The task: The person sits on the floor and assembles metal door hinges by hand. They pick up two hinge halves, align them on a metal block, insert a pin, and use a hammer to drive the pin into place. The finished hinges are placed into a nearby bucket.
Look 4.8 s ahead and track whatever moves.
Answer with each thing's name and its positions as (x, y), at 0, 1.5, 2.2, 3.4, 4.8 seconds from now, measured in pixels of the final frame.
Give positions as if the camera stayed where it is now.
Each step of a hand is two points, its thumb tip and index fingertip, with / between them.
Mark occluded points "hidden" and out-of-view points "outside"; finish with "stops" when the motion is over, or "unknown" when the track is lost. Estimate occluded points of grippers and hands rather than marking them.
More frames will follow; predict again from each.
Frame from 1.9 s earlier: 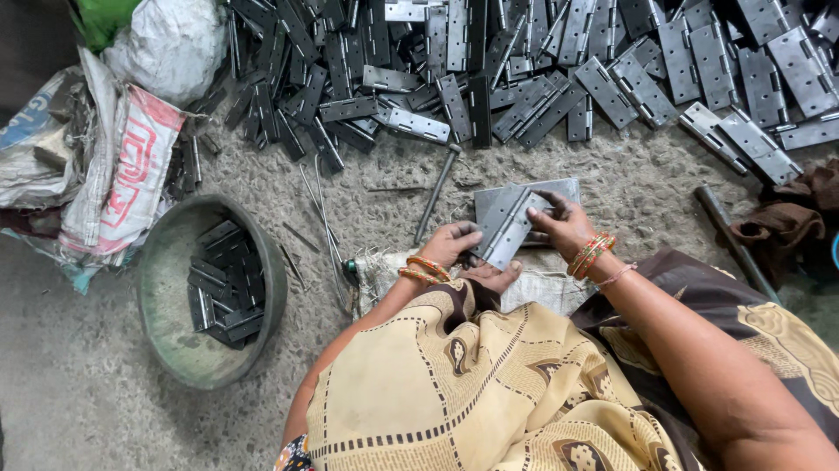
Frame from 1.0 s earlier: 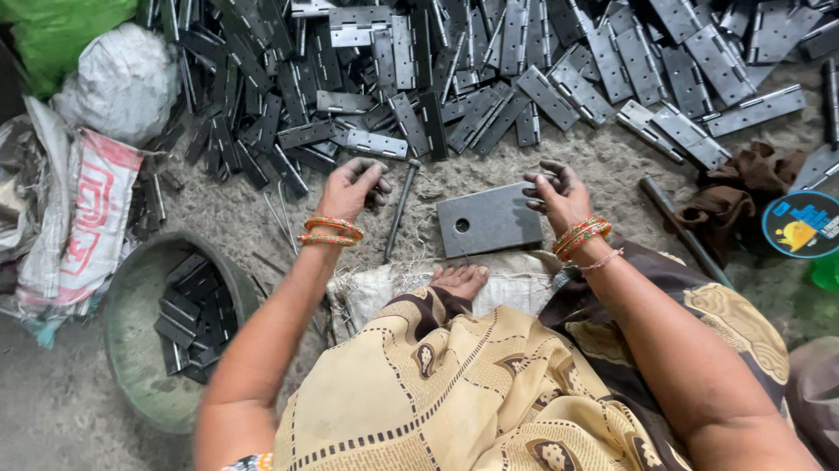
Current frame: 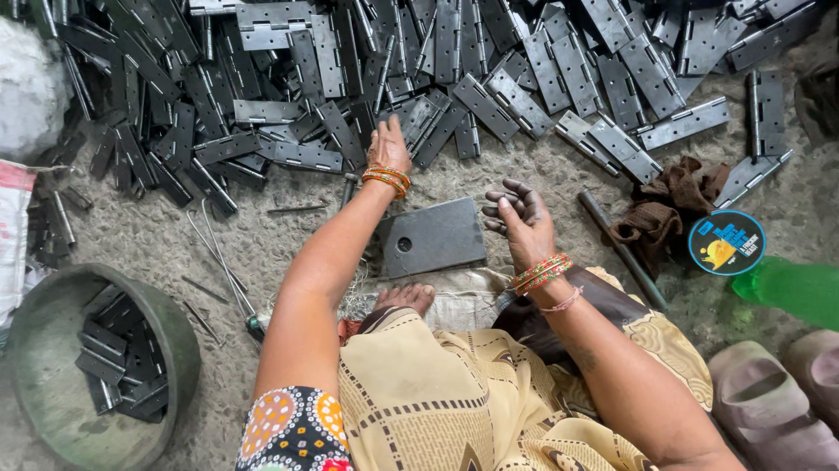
steel door hinge: hidden (414, 234) (441, 241) (410, 231) (457, 220)
left hand: (407, 155)/(393, 120) (410, 256)/(396, 250) (420, 265)/(416, 259) (400, 235)/(402, 234) (430, 243)/(435, 248)
right hand: (503, 200)/(506, 182) (437, 249)/(444, 235) (444, 242)/(440, 235) (492, 204)/(481, 203) (480, 209)/(467, 210)

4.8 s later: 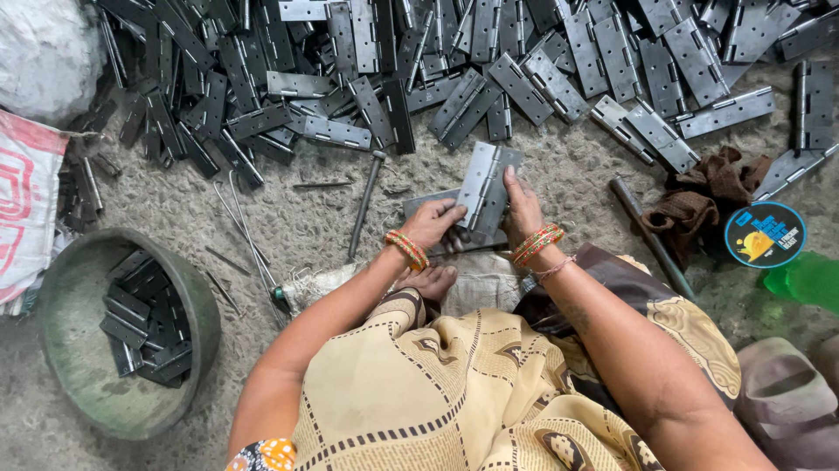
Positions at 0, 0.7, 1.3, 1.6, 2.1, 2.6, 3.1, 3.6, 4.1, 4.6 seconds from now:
long steel bolt used as a hammer: (366, 204) (366, 204) (366, 204) (366, 204) (367, 189) (371, 181) (367, 179) (369, 153) (374, 221) (210, 100)
steel door hinge: (488, 187) (514, 185) (507, 190) (523, 181) (504, 188) (488, 177) (481, 189) (471, 189) stops
steel door hinge: (464, 109) (475, 100) (486, 134) (500, 198) (499, 192) (483, 181) (477, 194) stops
left hand: (461, 207)/(464, 215) (460, 120)/(446, 99) (470, 150)/(466, 149) (503, 199)/(491, 195) (368, 162)/(356, 156) (364, 216)/(348, 208) (355, 224)/(344, 207) (363, 181)/(359, 186) (389, 225)/(391, 213) (311, 192)/(323, 171)
right hand: (512, 176)/(497, 179) (525, 181)/(519, 180) (522, 171)/(511, 179) (516, 174)/(518, 172) (505, 176)/(510, 171) (484, 180)/(484, 174) (472, 195)/(476, 179) (464, 195)/(462, 173) stops

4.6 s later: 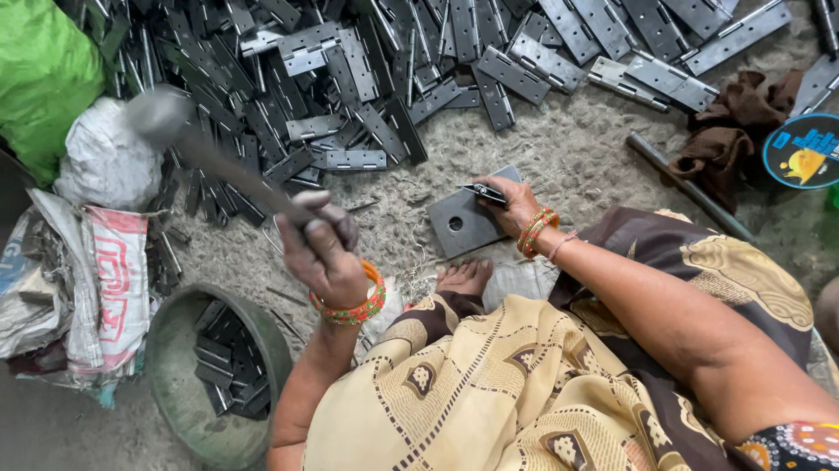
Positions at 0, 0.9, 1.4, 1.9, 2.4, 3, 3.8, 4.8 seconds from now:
long steel bolt used as a hammer: (236, 177) (481, 216) (439, 193) (387, 212) (391, 209) (373, 228) stops
steel door hinge: (486, 195) (476, 194) (476, 199) (494, 197) (490, 220) (471, 237) (203, 355) (203, 355)
steel door hinge: (485, 198) (474, 197) (475, 202) (499, 196) (512, 200) (496, 218) hidden hidden
left hand: (327, 229)/(335, 210) (464, 243)/(460, 237) (437, 231)/(433, 222) (394, 228)/(392, 233) (434, 215)/(424, 214) (489, 229)/(489, 220) (248, 278)/(258, 272) (353, 172)/(348, 155)
right hand: (480, 203)/(476, 185) (485, 204)/(475, 186) (478, 208)/(474, 188) (497, 197)/(501, 190) (507, 186)/(519, 185) (493, 214)/(493, 217) (481, 214)/(476, 217) (484, 202)/(480, 205)

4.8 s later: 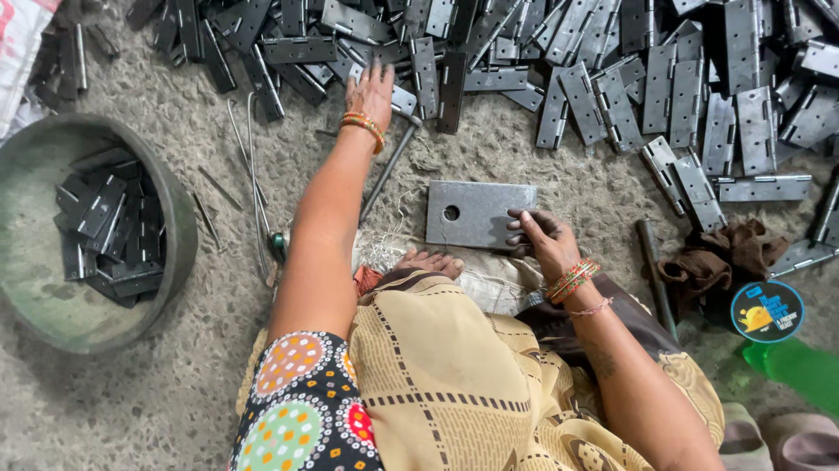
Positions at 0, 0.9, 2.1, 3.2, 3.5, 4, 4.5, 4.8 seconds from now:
steel door hinge: (389, 94) (400, 110) (500, 222) (474, 201) (485, 195) (520, 201) (517, 193) (532, 208)
left hand: (383, 91)/(387, 68) (394, 128)/(381, 124) (475, 240)/(474, 230) (464, 210)/(464, 214) (472, 203)/(475, 210) (499, 210)/(500, 217) (499, 201)/(494, 211) (513, 215)/(509, 225)
right hand: (525, 218)/(512, 216) (515, 217)/(504, 215) (507, 224)/(499, 219) (573, 194)/(551, 190) (549, 198)/(537, 197) (596, 198)/(585, 200) (588, 195)/(583, 197) (553, 206)/(558, 201)

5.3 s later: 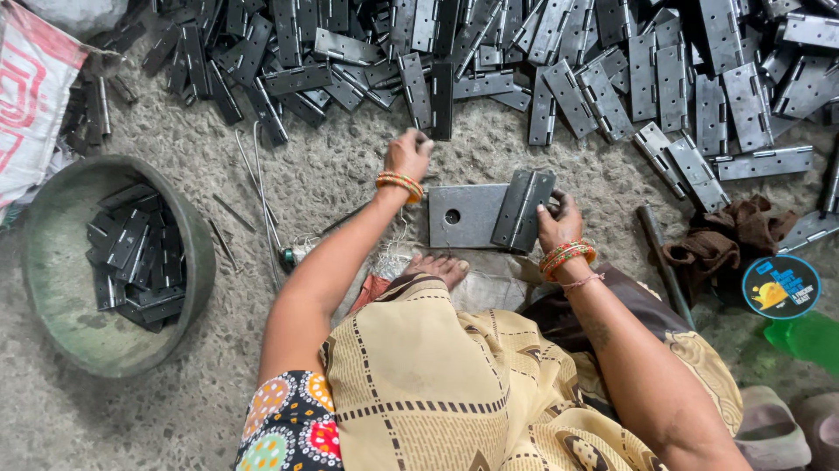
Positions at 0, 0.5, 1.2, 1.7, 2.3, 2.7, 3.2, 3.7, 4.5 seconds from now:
steel door hinge: (523, 209) (519, 207) (515, 208) (504, 207) (503, 212) (505, 211) (505, 196) stops
steel door hinge: (414, 90) (420, 89) (397, 107) (402, 132) (382, 145) (440, 182) (436, 190) (494, 218) (502, 217)
left hand: (431, 140)/(424, 140) (413, 78)/(406, 36) (399, 109)/(378, 96) (399, 138)/(398, 145) (397, 165)/(389, 149) (432, 201)/(420, 194) (433, 215)/(421, 202) (481, 247)/(477, 222) (460, 241)/(472, 224)
right hand: (540, 205)/(548, 190) (536, 210)/(543, 193) (524, 210)/(538, 194) (524, 206)/(532, 189) (531, 201)/(534, 187) (519, 209)/(521, 194) (483, 236)/(484, 224) (506, 211)/(512, 203) (509, 218)/(507, 197)

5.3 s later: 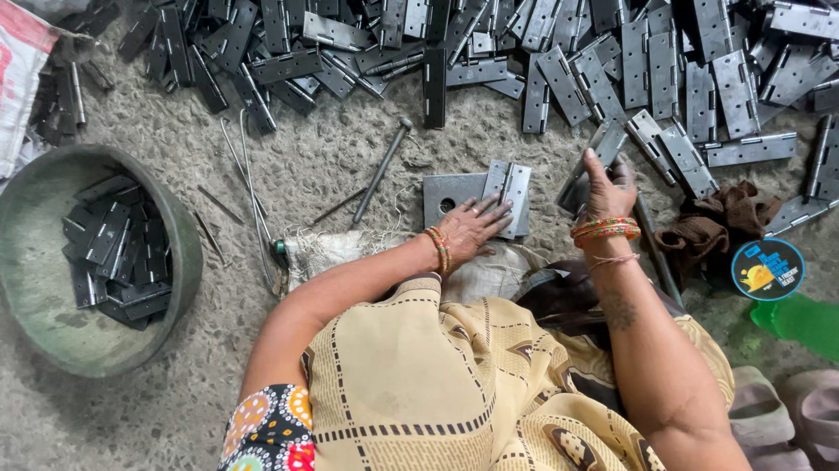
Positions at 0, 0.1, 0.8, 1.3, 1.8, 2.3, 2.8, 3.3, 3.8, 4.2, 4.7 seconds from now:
long steel bolt used as a hammer: (380, 171) (380, 171) (390, 158) (388, 156) (515, 91) (497, 155) (534, 167) (448, 206) (454, 187) (464, 201) (471, 194)
steel door hinge: (506, 198) (502, 196) (438, 195) stops
steel door hinge: (591, 167) (578, 169) (547, 194) (538, 191) (528, 189) (515, 189) (517, 189) (516, 194) (511, 195) stops
left hand: (491, 250)/(511, 216) (475, 245)/(498, 211) (376, 204)/(366, 185) (372, 196)/(361, 177) (484, 121)/(471, 131) (473, 167)/(462, 163) (499, 183)/(486, 181) (429, 225)/(417, 228) (431, 206)/(421, 214) (437, 222)/(429, 217) (442, 218)/(432, 214)
right hand: (591, 153)/(598, 149) (576, 157)/(584, 151) (532, 190)/(557, 181) (539, 201)/(554, 193) (530, 200)/(542, 195) (527, 201)/(534, 193) (528, 199)/(534, 193) (514, 205)/(541, 195) (509, 211)/(541, 186) (509, 213)/(532, 194) (510, 212)/(534, 192)

